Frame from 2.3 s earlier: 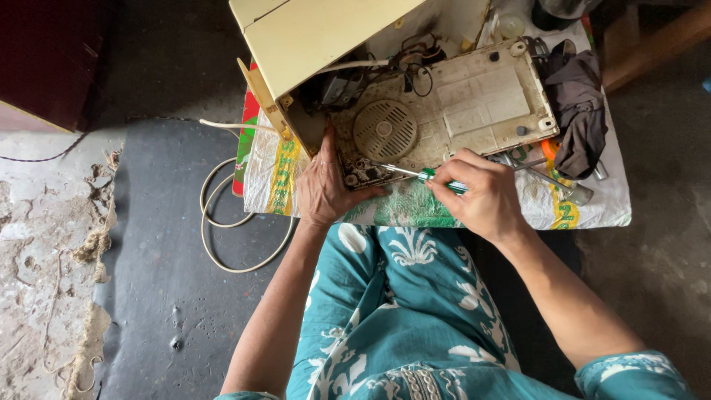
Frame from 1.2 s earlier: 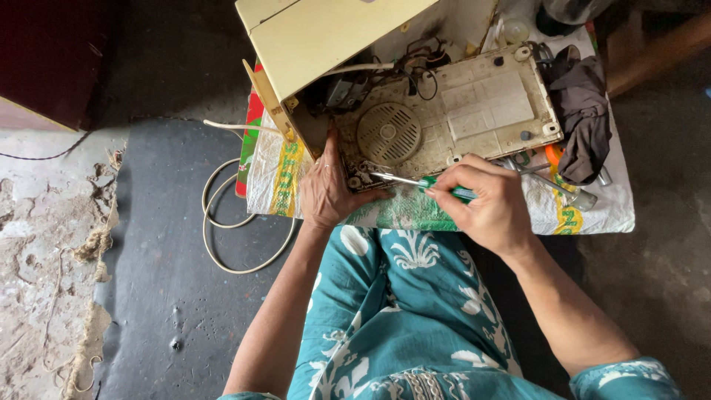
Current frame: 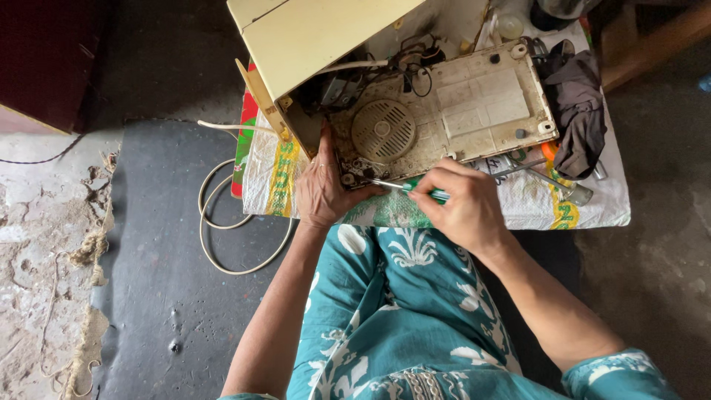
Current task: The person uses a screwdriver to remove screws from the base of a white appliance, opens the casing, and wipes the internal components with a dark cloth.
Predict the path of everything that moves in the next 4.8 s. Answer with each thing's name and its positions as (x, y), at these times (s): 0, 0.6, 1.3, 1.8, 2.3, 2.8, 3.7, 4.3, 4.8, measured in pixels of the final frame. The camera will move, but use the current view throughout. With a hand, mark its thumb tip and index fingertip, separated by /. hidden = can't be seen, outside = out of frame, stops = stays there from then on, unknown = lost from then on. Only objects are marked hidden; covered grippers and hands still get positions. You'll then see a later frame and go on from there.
green-handled screwdriver: (413, 189) (416, 188) (408, 171) (416, 169) (398, 177) (402, 171) (450, 176) (453, 156) (522, 170)
left hand: (384, 194)/(318, 122) (384, 195)/(319, 124) (383, 196)/(318, 124) (384, 196)/(319, 124) (384, 195)/(320, 122) (384, 194)/(320, 122) (386, 192)/(324, 121) (383, 192)/(325, 123) (380, 126)/(364, 85)
right hand: (412, 192)/(424, 192) (413, 193)/(425, 193) (417, 173)/(420, 164) (427, 168)/(432, 164) (401, 188)/(408, 185) (398, 176)/(409, 175) (452, 177)/(459, 172) (454, 162)/(455, 155) (526, 173)/(529, 162)

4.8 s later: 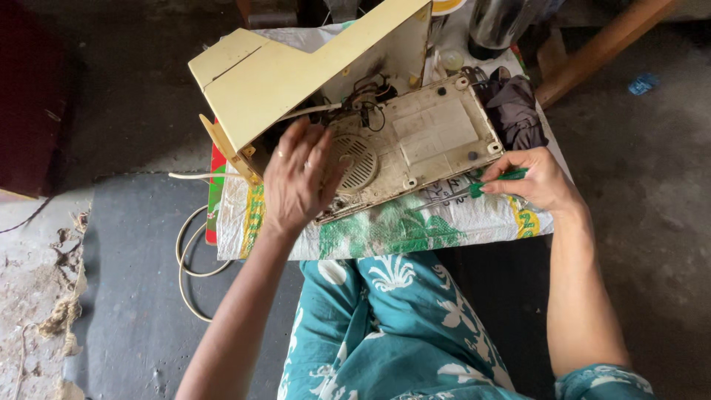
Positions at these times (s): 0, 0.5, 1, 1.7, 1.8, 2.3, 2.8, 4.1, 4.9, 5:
dirty vented appliance base plate: (404, 150) (401, 149) (410, 141) (393, 165) (387, 169) (396, 186) (406, 179) (412, 197) stops
cream appliance casing: (311, 87) (324, 88) (320, 102) (324, 103) stops
left hand: (344, 160)/(324, 125) (351, 105)/(319, 51) (349, 103)/(315, 57) (353, 99)/(317, 54) (351, 99)/(318, 57) (354, 92)/(319, 59) (355, 91)/(322, 63) (338, 66)/(318, 56) (340, 73)/(315, 55) (338, 73)/(315, 55)
right hand: (487, 189)/(488, 178) (446, 174)/(431, 156) (460, 84)/(431, 79) (435, 115)/(419, 111) (437, 127)/(424, 125) (450, 152)/(452, 131) (456, 134)/(497, 83) (483, 121)/(494, 113) (493, 115)/(493, 118) (492, 116)/(491, 118)

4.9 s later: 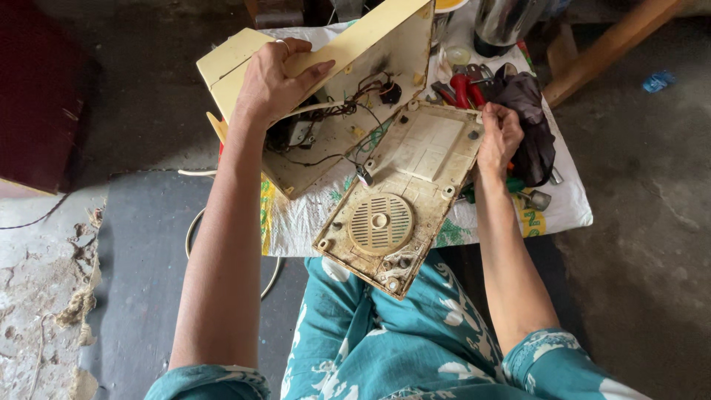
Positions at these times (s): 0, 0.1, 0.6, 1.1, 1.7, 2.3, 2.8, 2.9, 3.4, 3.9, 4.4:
left hand: (330, 66)/(306, 48) (328, 67)/(305, 49) (338, 84)/(313, 47) (307, 33)/(306, 48) (284, 16)/(295, 34) (295, 22)/(299, 39) (303, 34)/(302, 37) (304, 34)/(303, 37) (302, 33)/(301, 34) (300, 32)/(299, 33) (298, 37)/(296, 40)
right hand: (489, 107)/(489, 110) (487, 107)/(487, 110) (482, 108)/(485, 106) (478, 110)/(483, 107) (481, 108)/(485, 105) (480, 109)/(484, 105) (481, 109)/(484, 106) (479, 110)/(484, 107) (454, 110)/(462, 95) (406, 115)/(372, 95) (421, 113)/(424, 112)

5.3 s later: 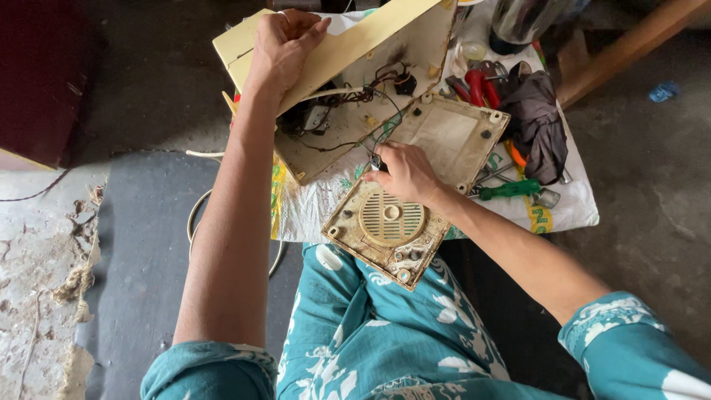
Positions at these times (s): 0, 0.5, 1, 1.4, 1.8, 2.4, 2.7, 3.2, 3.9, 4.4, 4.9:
left hand: (323, 24)/(318, 25) (366, 150)/(358, 137) (366, 163)/(368, 156) (371, 163)/(371, 156) (374, 175)/(375, 164) (376, 173)/(369, 165) (377, 173)/(369, 166) (367, 161)/(366, 159) (366, 155)/(361, 162) (366, 168)/(361, 158) (363, 163)/(363, 158)
right hand: (364, 179)/(382, 165) (383, 171)/(375, 155) (383, 170)/(379, 159) (376, 166)/(380, 159) (378, 170)/(377, 159) (375, 169)/(378, 162) (375, 169)/(376, 161) (381, 149)/(374, 141) (382, 156)/(371, 148) (380, 156)/(369, 147) (381, 150)/(377, 147)

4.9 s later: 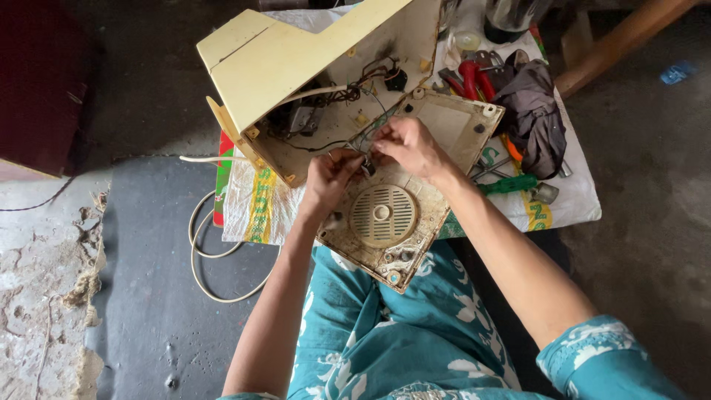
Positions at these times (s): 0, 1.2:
right hand: (377, 150)/(374, 147) (345, 138)/(353, 141)

